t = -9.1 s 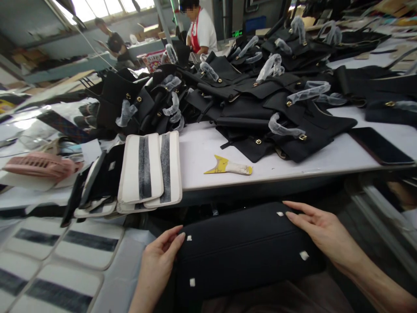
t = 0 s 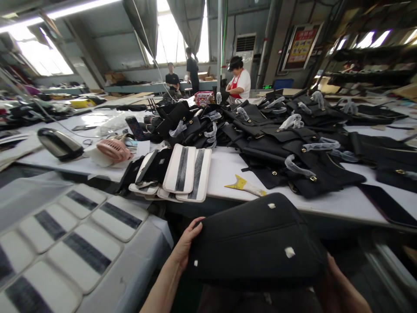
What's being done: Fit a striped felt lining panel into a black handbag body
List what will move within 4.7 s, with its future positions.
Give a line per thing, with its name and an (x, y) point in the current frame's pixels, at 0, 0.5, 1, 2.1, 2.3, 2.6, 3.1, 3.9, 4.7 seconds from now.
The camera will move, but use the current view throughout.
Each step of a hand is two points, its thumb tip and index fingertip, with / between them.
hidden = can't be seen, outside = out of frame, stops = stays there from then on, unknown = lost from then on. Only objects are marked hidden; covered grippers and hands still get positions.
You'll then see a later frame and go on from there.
black studded panel with striped backing: (248, 239) (55, 310) outside outside outside outside outside outside outside
black handbag body: (261, 274) (124, 270) outside outside outside outside outside outside outside
right hand: (327, 254)/(311, 240) outside/(105, 250) (99, 298)/(115, 274) (179, 304)/outside (185, 300)/outside (192, 301)/outside (204, 293)/(220, 307) (217, 278)/(224, 279) (190, 312)/outside

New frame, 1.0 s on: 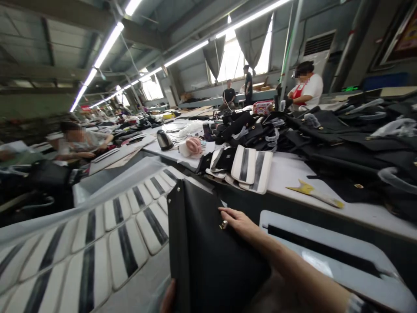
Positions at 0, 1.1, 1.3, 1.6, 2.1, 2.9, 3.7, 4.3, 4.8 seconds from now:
black studded panel with striped backing: (176, 252) (251, 275) (255, 276) (260, 280) (272, 285) (273, 260) (273, 282) (276, 305) outside
black handbag body: (212, 256) (264, 294) (268, 295) (267, 294) (274, 295) (273, 264) (272, 278) (272, 267) (272, 262)
right hand: (220, 211)/(217, 209) (263, 235)/(272, 252) (267, 236)/(278, 253) (272, 239)/(285, 258) (281, 239)/(292, 257) (290, 237)/(294, 244) (274, 240)/(266, 242) (290, 289)/(274, 289) outside

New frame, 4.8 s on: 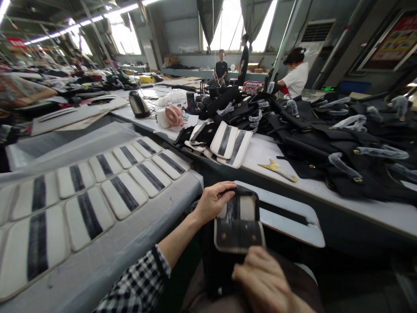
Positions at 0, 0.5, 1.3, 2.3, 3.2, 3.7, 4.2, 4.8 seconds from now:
black studded panel with striped backing: (231, 254) (228, 249) (231, 284) (222, 239) (231, 233) (233, 229) (235, 226) (230, 226)
black handbag body: (235, 217) (230, 241) (230, 223) (222, 236) (233, 227) (236, 224) (237, 221) (232, 222)
left hand: (230, 191)/(234, 185) (238, 201)/(236, 186) (229, 200)/(227, 183) (227, 198)/(227, 182) (219, 190)/(223, 184) (219, 189)/(222, 184) stops
right hand: (246, 282)/(232, 280) (236, 211)/(234, 206) (234, 302)/(225, 303) (227, 194)/(225, 200) (252, 199)/(251, 202) (251, 196)/(252, 203) (250, 193)/(254, 199) (248, 190)/(252, 200)

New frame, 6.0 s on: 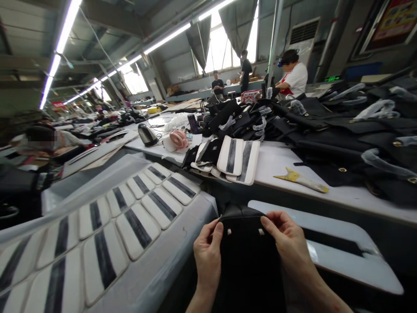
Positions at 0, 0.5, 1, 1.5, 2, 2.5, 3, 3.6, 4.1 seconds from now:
black studded panel with striped backing: (249, 274) (249, 275) (250, 275) (250, 275) (247, 276) (245, 273) (243, 262) (238, 262) (222, 290)
black handbag body: (248, 263) (247, 263) (247, 264) (249, 264) (247, 264) (246, 265) (244, 254) (239, 255) (233, 284)
left hand: (219, 225)/(221, 222) (220, 222)/(225, 222) (223, 224)/(225, 225) (224, 223)/(225, 227) (225, 220)/(225, 224) (225, 218)/(225, 223) (223, 214)/(224, 219) (226, 214)/(225, 199) (218, 236)/(216, 230)
right hand: (262, 216)/(266, 219) (263, 218)/(268, 221) (261, 218)/(266, 220) (261, 215)/(266, 220) (257, 217)/(261, 222) (252, 215)/(258, 225) (251, 212)/(256, 222) (247, 212)/(252, 223) (247, 246)/(241, 248)

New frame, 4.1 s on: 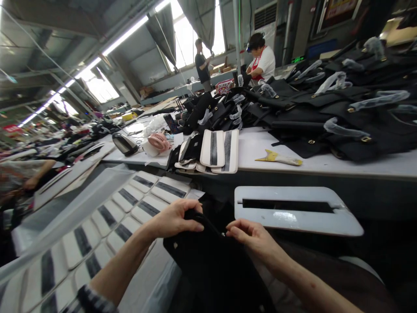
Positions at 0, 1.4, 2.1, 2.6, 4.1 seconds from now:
black studded panel with striped backing: (212, 276) (210, 284) (219, 262) (231, 251) (230, 251)
black handbag body: (222, 268) (211, 297) (230, 267) (235, 260) (230, 255)
left hand: (203, 228)/(201, 222) (193, 299)/(194, 281) unknown
right hand: (232, 229)/(229, 233) (220, 256)/(219, 239) (233, 239)/(238, 244) (253, 241)/(252, 244) (244, 225)/(248, 234)

